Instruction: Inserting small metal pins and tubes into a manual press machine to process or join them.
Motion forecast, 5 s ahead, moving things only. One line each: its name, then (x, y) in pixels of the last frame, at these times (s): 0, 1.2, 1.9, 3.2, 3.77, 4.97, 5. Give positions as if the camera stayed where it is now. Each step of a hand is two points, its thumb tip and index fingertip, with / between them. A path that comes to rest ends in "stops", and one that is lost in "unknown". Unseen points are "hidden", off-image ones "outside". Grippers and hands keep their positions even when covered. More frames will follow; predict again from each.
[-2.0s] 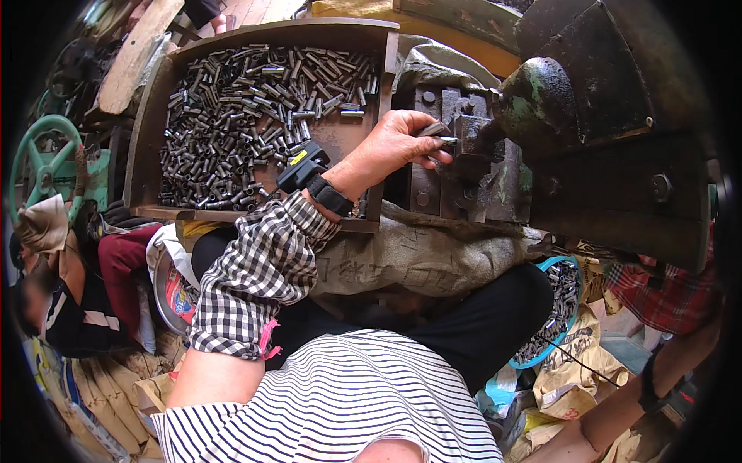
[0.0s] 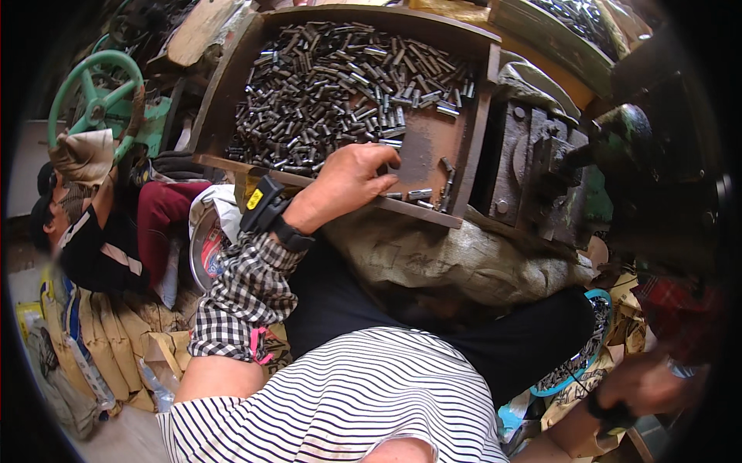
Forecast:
handful of steel tubes: hidden (367, 186) (363, 160) (394, 161) (395, 161) (348, 123) (347, 122)
short steel sleeve: hidden (389, 179) (380, 155) (413, 160) (414, 161) hidden hidden
left hand: (393, 178)/(396, 164) (363, 187)/(358, 176) (373, 158)/(374, 151) (396, 153)/(405, 152) (399, 150)/(406, 155) (349, 125)/(358, 121) (345, 123)/(352, 118)
right hand: (677, 344)/(703, 339) (397, 187)/(399, 175) (384, 152)/(384, 151) (430, 156)/(428, 155) (431, 157)/(432, 156) (427, 146)/(427, 141) (426, 150)/(427, 146)

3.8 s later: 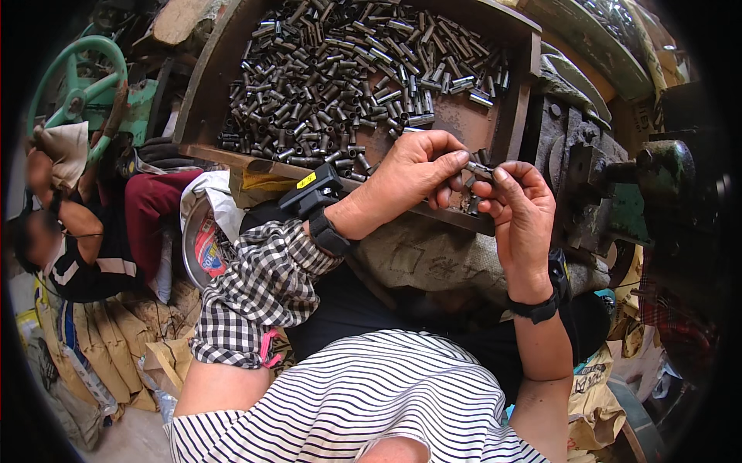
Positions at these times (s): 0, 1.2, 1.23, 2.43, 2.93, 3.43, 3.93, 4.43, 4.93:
handful of steel tubes: (457, 169) (393, 110) (391, 109) (409, 144) (432, 148) (435, 142) (436, 139) (421, 127) (407, 117)
short steel sleeve: hidden hidden hidden (465, 142) (460, 155) (460, 152) (460, 152) (458, 160) hidden
left hand: (465, 156)/(468, 162) (397, 114)/(406, 108) (390, 111)/(397, 104) (415, 152)/(420, 149) (433, 144)/(439, 141) (437, 138)/(441, 136) (440, 139)/(444, 137) (441, 166)/(453, 136) (408, 124)/(419, 115)
right hand: (504, 171)/(503, 168) (488, 150)/(488, 144) (485, 154)/(485, 148) (454, 151)/(471, 148) (479, 146)/(480, 146) (484, 150)/(481, 152) (487, 151)/(482, 152) (478, 156)/(479, 158) (472, 138)/(475, 135)

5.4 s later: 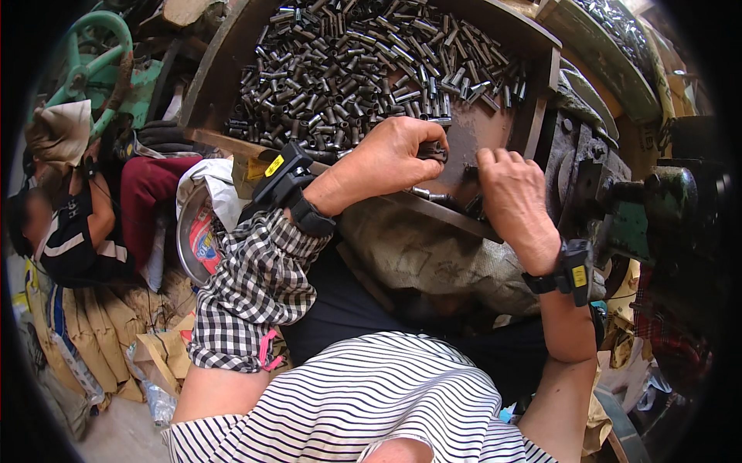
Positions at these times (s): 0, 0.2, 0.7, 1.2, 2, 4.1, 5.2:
green press handwheel wrapped in red plaid cloth: (672, 333) (672, 333) (672, 333) (672, 333) (672, 333) (690, 353) hidden
handful of steel tubes: (432, 152) (428, 171) (464, 182) (483, 174) (549, 181) (655, 258) (636, 187)
short steel sleeve: hidden hidden (506, 192) (541, 204) (557, 203) hidden hidden
left hand: (439, 162)/(439, 152) (432, 186)/(434, 168) (458, 191)/(459, 173) (484, 184)/(481, 165) (557, 191)/(554, 189) (659, 263)/(652, 251) (640, 201)/(635, 193)
right hand: (495, 178)/(489, 169) (486, 201)/(478, 195) (509, 211)/(522, 199) (545, 215)/(550, 203) (566, 212)/(559, 194) unknown

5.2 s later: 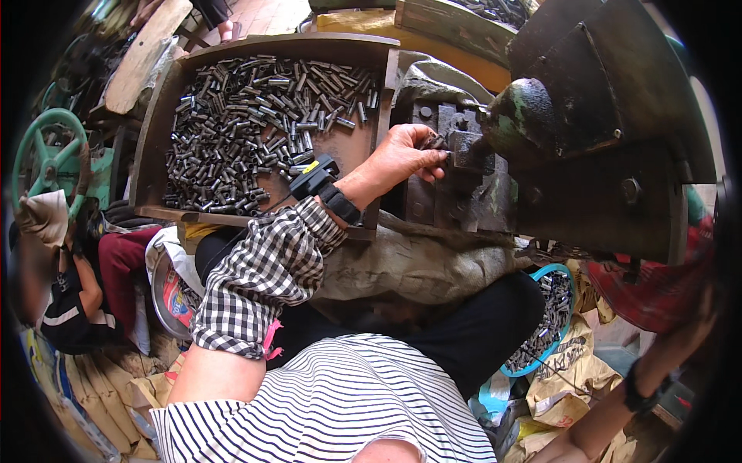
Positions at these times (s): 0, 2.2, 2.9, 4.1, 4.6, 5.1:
green press handwheel wrapped in red plaid cloth: (652, 284) (649, 299) (555, 253) stops
handful of steel tubes: (436, 144) (459, 155) hidden hidden hidden hidden
left hand: (443, 154)/(441, 150) (457, 153)/(457, 152) (306, 190)/(307, 177) (258, 180)/(255, 171) (269, 178)/(268, 178) (309, 179)/(318, 179)
right hand: (700, 283)/(712, 259) (694, 296)/(701, 278) (540, 329)/(557, 313) (305, 172)/(312, 161) (320, 178)/(327, 176) (318, 183)/(319, 184)

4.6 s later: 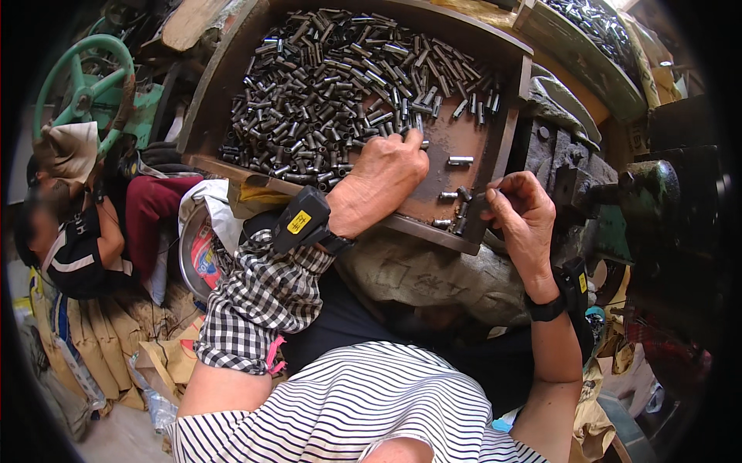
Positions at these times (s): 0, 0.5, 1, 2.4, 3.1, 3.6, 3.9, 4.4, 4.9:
handful of steel tubes: hidden (461, 183) (467, 198) (487, 189) (492, 189) (490, 186) (494, 178) stops
short steel sleeve: (492, 188) (482, 186) (483, 198) (505, 198) (504, 195) (503, 198) (521, 189) (505, 190) (503, 191)
left hand: (406, 163)/(406, 163) (479, 189)/(481, 189) (481, 192)/(480, 197) (489, 189)/(489, 185) (494, 186)/(495, 184) (497, 191)/(496, 190) (490, 171)/(492, 171) (492, 177)/(493, 179) (492, 176)/(493, 182)
right hand: (492, 191)/(498, 191) (488, 196)/(482, 195) (486, 207)/(482, 213) (519, 197)/(516, 193) (521, 196)/(520, 191) (513, 200)/(512, 195) (533, 191)/(529, 189) (523, 191)/(516, 189) (520, 193)/(516, 191)

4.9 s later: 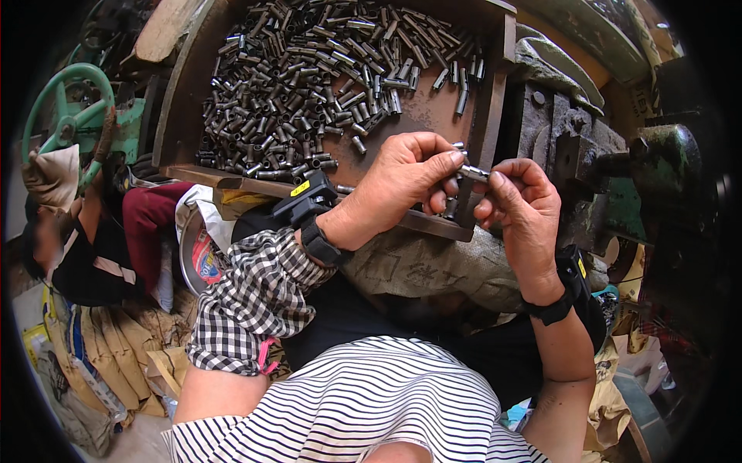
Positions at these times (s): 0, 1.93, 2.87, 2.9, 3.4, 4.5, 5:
handful of steel tubes: (457, 160) (384, 157) (414, 161) (414, 160) (452, 202) hidden hidden
short steel sleeve: hidden (431, 199) (451, 177) (450, 177) (465, 180) (463, 148) (502, 161)
left hand: (458, 156)/(463, 163) (397, 176)/(389, 169) (432, 163)/(435, 164) (431, 163)/(435, 164) (435, 199)/(457, 166) (416, 186)/(422, 175) (436, 179)/(438, 164)
right hand: (499, 174)/(495, 173) (446, 187)/(442, 178) (476, 170)/(472, 174) (476, 170)/(472, 174) (475, 179)/(473, 185) (464, 165)/(473, 151) (499, 173)/(505, 166)

